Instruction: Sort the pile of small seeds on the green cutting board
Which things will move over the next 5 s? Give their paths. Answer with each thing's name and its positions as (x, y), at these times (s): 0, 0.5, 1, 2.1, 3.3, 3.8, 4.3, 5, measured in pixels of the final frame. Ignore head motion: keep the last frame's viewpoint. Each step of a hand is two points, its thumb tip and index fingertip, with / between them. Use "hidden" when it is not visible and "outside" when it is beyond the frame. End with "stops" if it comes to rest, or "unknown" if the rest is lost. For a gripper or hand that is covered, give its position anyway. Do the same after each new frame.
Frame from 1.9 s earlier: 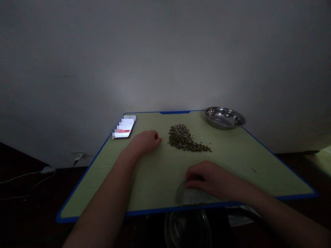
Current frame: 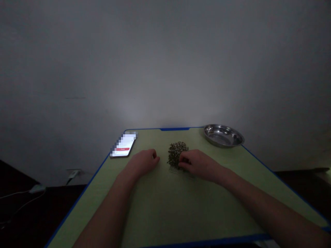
clear plastic protractor: (180, 169) (181, 153) (191, 141) (203, 151) (210, 165) (205, 169) (201, 171) (210, 172)
pile of small dark seeds: (178, 155) (178, 155) (178, 155) (178, 155) (178, 155) (184, 159) stops
right hand: (181, 165)/(181, 166) (180, 151)/(181, 153) (193, 137)/(193, 140) (205, 145)/(203, 146) (210, 160)/(213, 161) (199, 165)/(209, 170) (199, 164)/(208, 168) (208, 167)/(211, 169)

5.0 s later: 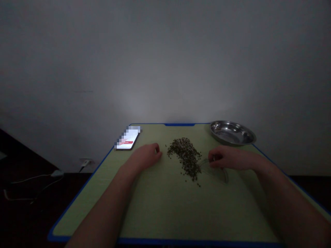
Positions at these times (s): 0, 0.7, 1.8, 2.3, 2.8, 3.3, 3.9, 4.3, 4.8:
clear plastic protractor: (214, 170) (214, 152) (216, 158) (212, 158) (212, 164) (214, 175) (218, 180) (216, 179) (222, 187)
right hand: (212, 165)/(215, 167) (212, 146)/(212, 149) (217, 155)/(213, 157) (212, 153)/(209, 155) (209, 159)/(206, 160) (211, 169)/(210, 171) (214, 175)/(213, 177) (213, 173)/(213, 175) (218, 182)/(219, 185)

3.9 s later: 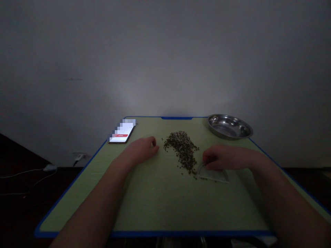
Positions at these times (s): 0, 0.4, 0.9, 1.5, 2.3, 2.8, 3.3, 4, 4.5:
clear plastic protractor: (213, 173) (212, 172) (217, 180) (216, 179) (212, 172) (207, 172) (208, 171) (196, 167) (192, 165)
right hand: (210, 168)/(208, 170) (209, 166)/(209, 168) (214, 174)/(214, 177) (208, 171)/(210, 174) (207, 165)/(206, 170) (203, 167)/(205, 172) (204, 167)/(204, 172) (195, 162)/(195, 166) (192, 160)/(192, 164)

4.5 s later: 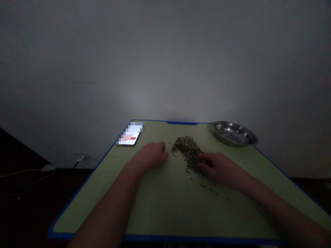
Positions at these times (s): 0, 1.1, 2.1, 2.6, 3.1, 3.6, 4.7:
clear plastic protractor: (201, 169) (199, 166) (188, 174) (195, 187) (213, 179) (223, 188) (193, 200)
right hand: (201, 165)/(201, 169) (199, 164)/(198, 167) (189, 168)/(184, 170) (194, 181)/(188, 183) (210, 173)/(208, 176) (221, 180)/(225, 186) (191, 194)/(186, 192)

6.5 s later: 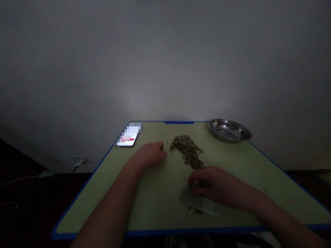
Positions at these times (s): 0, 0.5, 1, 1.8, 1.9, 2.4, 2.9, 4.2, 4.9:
clear plastic protractor: (199, 201) (200, 213) (200, 215) (201, 216) (201, 216) (201, 218) (200, 217) (209, 151) (200, 156)
right hand: (194, 192)/(191, 189) (195, 207)/(192, 203) (194, 212)/(192, 207) (195, 215)/(193, 212) (195, 214)/(194, 211) (196, 215)/(194, 211) (197, 212)/(196, 209) (209, 146)/(207, 147) (199, 151)/(197, 152)

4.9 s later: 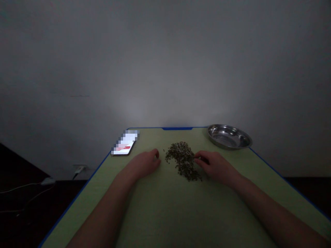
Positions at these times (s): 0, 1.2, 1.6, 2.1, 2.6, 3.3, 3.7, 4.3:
clear plastic protractor: (197, 166) (195, 167) (190, 169) (199, 160) (193, 166) (194, 169) (192, 177) (190, 176)
right hand: (196, 160)/(194, 161) (196, 158)/(195, 161) (189, 162)/(188, 164) (198, 153)/(196, 155) (194, 158)/(192, 159) (194, 162)/(192, 164) (191, 171)/(191, 174) (188, 167)/(188, 170)

